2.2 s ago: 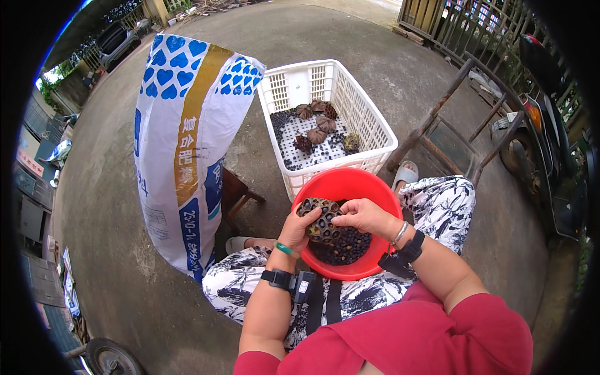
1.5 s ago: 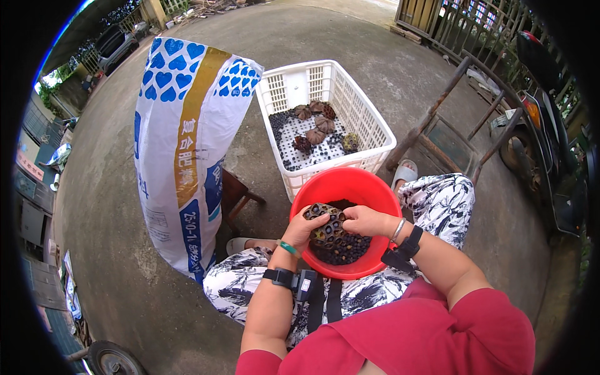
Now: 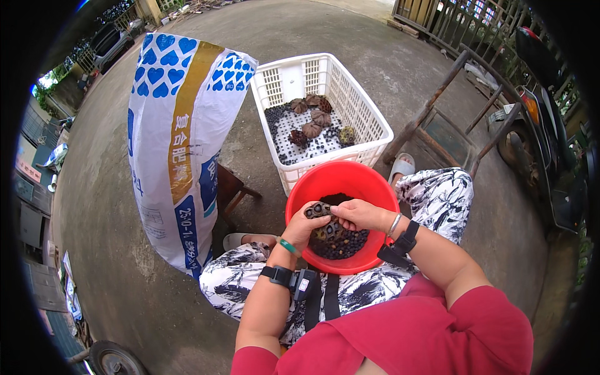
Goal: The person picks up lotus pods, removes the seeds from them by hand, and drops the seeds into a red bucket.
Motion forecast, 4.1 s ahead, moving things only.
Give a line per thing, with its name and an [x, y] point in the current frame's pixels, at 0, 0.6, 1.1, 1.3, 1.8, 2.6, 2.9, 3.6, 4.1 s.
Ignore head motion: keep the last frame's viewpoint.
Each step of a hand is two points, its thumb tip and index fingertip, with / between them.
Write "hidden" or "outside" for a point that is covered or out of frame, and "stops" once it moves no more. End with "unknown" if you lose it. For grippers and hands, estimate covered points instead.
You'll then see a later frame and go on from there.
right hand: [334, 208]/[341, 223] [335, 210]/[338, 211] [335, 206]/[333, 204] [334, 212]/[334, 210] [343, 201]/[342, 189] [324, 223]/[335, 220] [336, 212]/[335, 213] [341, 206]/[344, 195] [334, 211]/[329, 208]

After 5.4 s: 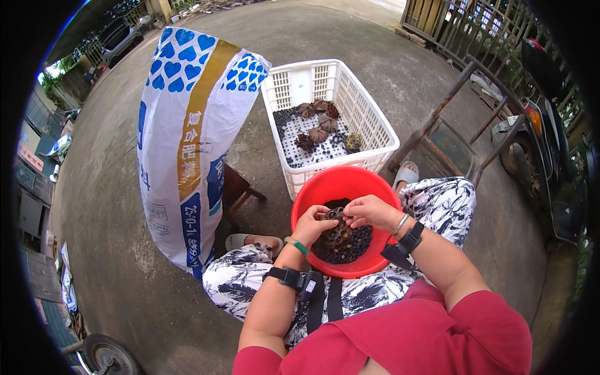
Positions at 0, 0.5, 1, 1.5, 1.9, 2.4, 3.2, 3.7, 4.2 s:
green-brown lotus pod: [335, 224] [334, 223] [339, 228] [336, 207] [338, 213] [342, 222] [335, 212] [333, 212] [332, 218]
left hand: [337, 222]/[332, 211] [334, 220]/[326, 215] [338, 223]/[333, 217] [330, 211]/[328, 204] [331, 216]/[334, 204] [332, 224]/[344, 208] [334, 212]/[334, 203] [335, 213]/[329, 199] [334, 222]/[335, 206]
right hand: [348, 208]/[345, 213] [339, 216]/[337, 215] [349, 214]/[347, 213] [345, 201]/[342, 201] [347, 199]/[338, 202] [350, 206]/[337, 212] [348, 201]/[351, 199] [354, 199]/[350, 195] [343, 209]/[342, 209]

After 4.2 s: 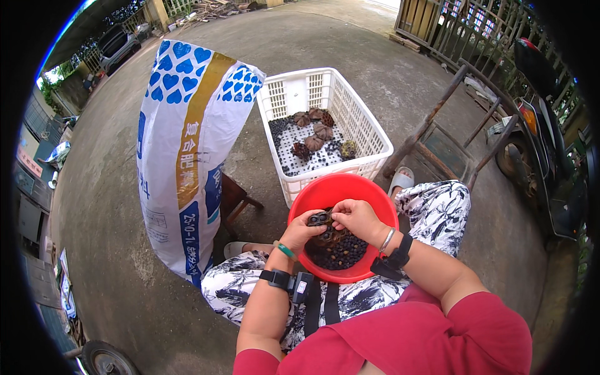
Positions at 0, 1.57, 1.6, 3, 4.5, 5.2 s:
left hand: [326, 227]/[326, 212] [321, 220]/[323, 212] [321, 219]/[324, 212] [321, 219]/[320, 215] [322, 229]/[320, 223] [323, 228]/[325, 216]
right hand: [334, 215]/[333, 215] [334, 220]/[334, 215] [335, 220]/[335, 216] [332, 217]/[334, 225] [323, 225]/[329, 232] [330, 213]/[330, 222]

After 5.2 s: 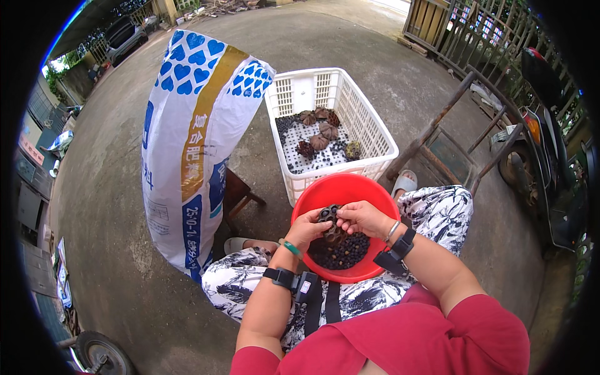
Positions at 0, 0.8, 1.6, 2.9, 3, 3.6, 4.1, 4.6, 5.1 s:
green-brown lotus pod: [331, 221] [333, 220] [336, 212] [329, 211] [331, 210] [331, 197] [378, 70] hidden hidden
left hand: [332, 223]/[334, 211] [330, 219]/[328, 209] [325, 216]/[324, 205] [324, 219]/[320, 209] [326, 222]/[324, 211] [313, 206]/[314, 194] [326, 226]/[325, 222] [319, 188]/[320, 187] [307, 142]/[310, 141]
right hand: [340, 209]/[339, 218] [347, 209]/[343, 216] [354, 209]/[349, 215] [331, 214]/[334, 221] [327, 218]/[338, 220] [357, 203]/[353, 199] [392, 73]/[390, 72] [224, 1]/[225, 10] [321, 86]/[323, 89]

